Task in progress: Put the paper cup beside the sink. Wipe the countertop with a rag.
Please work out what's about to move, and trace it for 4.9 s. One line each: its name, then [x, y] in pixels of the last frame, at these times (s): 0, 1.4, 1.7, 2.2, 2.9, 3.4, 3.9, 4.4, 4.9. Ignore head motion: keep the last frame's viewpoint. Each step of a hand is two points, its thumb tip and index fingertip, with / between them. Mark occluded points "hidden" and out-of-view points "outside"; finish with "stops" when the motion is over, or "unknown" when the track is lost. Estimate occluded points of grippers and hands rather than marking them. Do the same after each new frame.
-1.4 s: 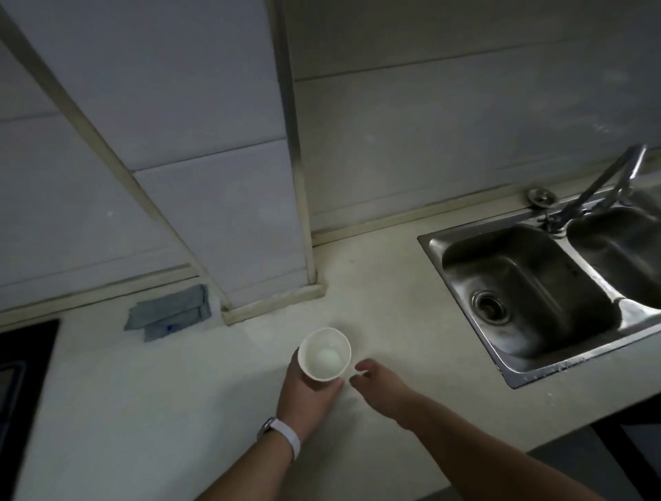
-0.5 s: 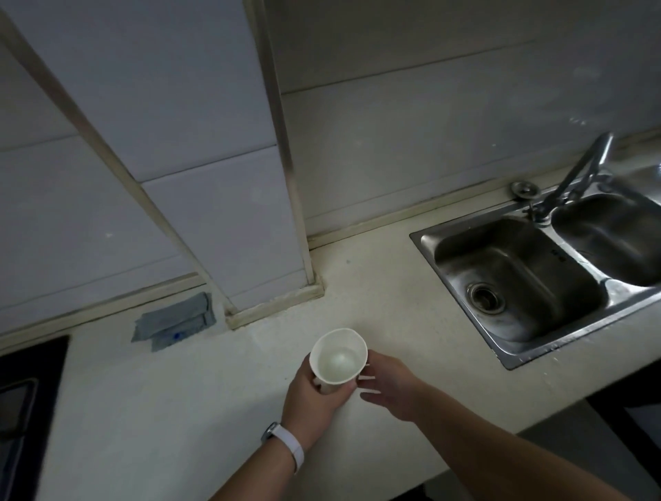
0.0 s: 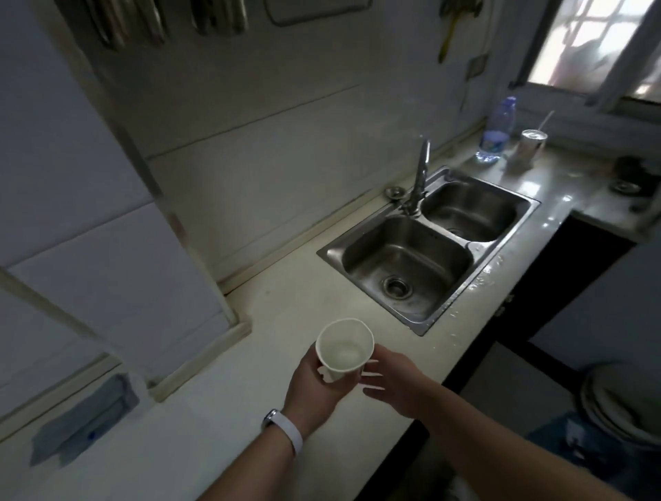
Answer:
white paper cup: [344, 350] [626, 222] [596, 180] [573, 152] [543, 134] [525, 142] [517, 155] stops
left hand: [360, 376]/[340, 344] [631, 247]/[629, 218] [606, 198]/[591, 176] [587, 166]/[565, 151] [559, 141]/[536, 137] [538, 149]/[518, 141] [528, 165]/[512, 154] [512, 163]/[500, 161] [509, 152]/[498, 150]
right hand: [363, 352]/[355, 359] [637, 241]/[620, 245] [606, 196]/[590, 203] [581, 166]/[572, 171] [546, 148]/[541, 150] [531, 150]/[523, 153] [526, 162]/[522, 162] [549, 151]/[546, 161] [533, 131]/[524, 135]

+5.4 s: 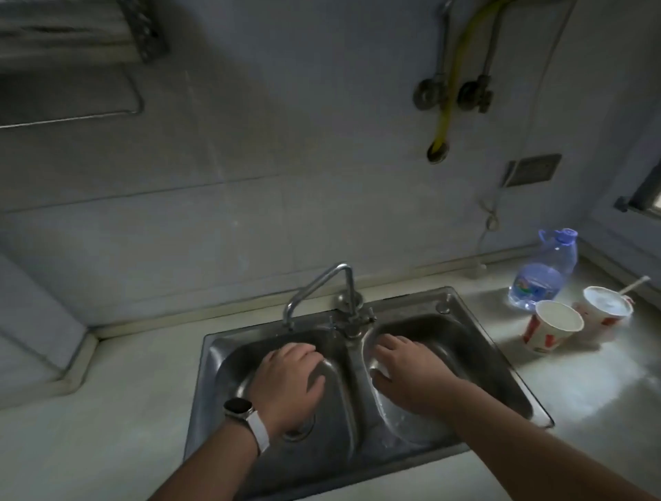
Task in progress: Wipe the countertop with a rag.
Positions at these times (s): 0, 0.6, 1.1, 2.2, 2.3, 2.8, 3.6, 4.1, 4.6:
left hand: [321, 381]/[319, 368] [249, 447]/[250, 421] outside outside outside outside outside outside outside
right hand: [369, 366]/[365, 352] [296, 404]/[288, 390] [185, 487]/[181, 472] outside outside outside outside outside outside

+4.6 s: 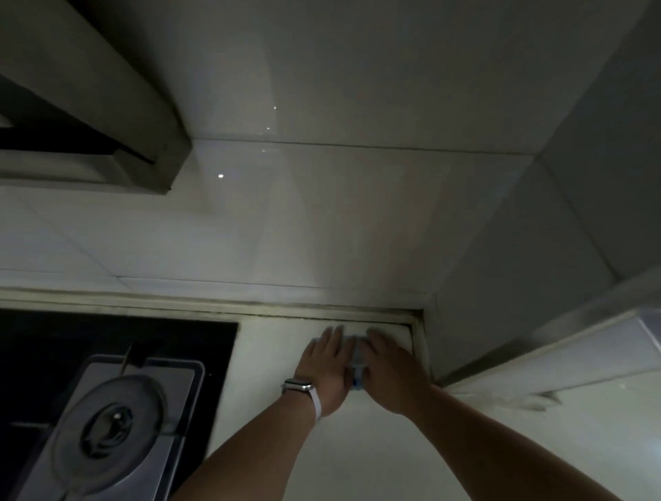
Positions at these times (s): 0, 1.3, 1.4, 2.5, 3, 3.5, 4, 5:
blue-grey rag: [356, 358] outside outside outside outside outside [424, 451] [502, 442]
left hand: [351, 367]/[351, 330] outside/[336, 483] outside outside outside outside [430, 475]/[426, 431] [517, 472]/[506, 431]
right hand: [361, 367]/[358, 334] outside/[348, 483] outside outside outside outside [441, 479]/[435, 428] [534, 473]/[527, 426]

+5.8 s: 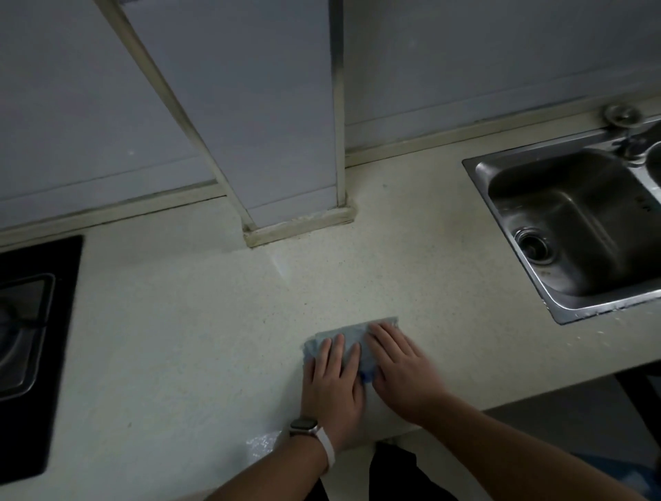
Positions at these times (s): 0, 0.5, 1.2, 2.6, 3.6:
blue-grey rag: [354, 349] [396, 365] [416, 309] [401, 246] [192, 281]
left hand: [360, 384]/[356, 358] [400, 405]/[399, 381] [424, 337]/[417, 312] [379, 248]/[376, 243] [149, 283]/[157, 276]
right hand: [374, 374]/[374, 345] [421, 396]/[416, 360] [432, 325]/[430, 290] [426, 241]/[422, 231] [226, 253]/[222, 257]

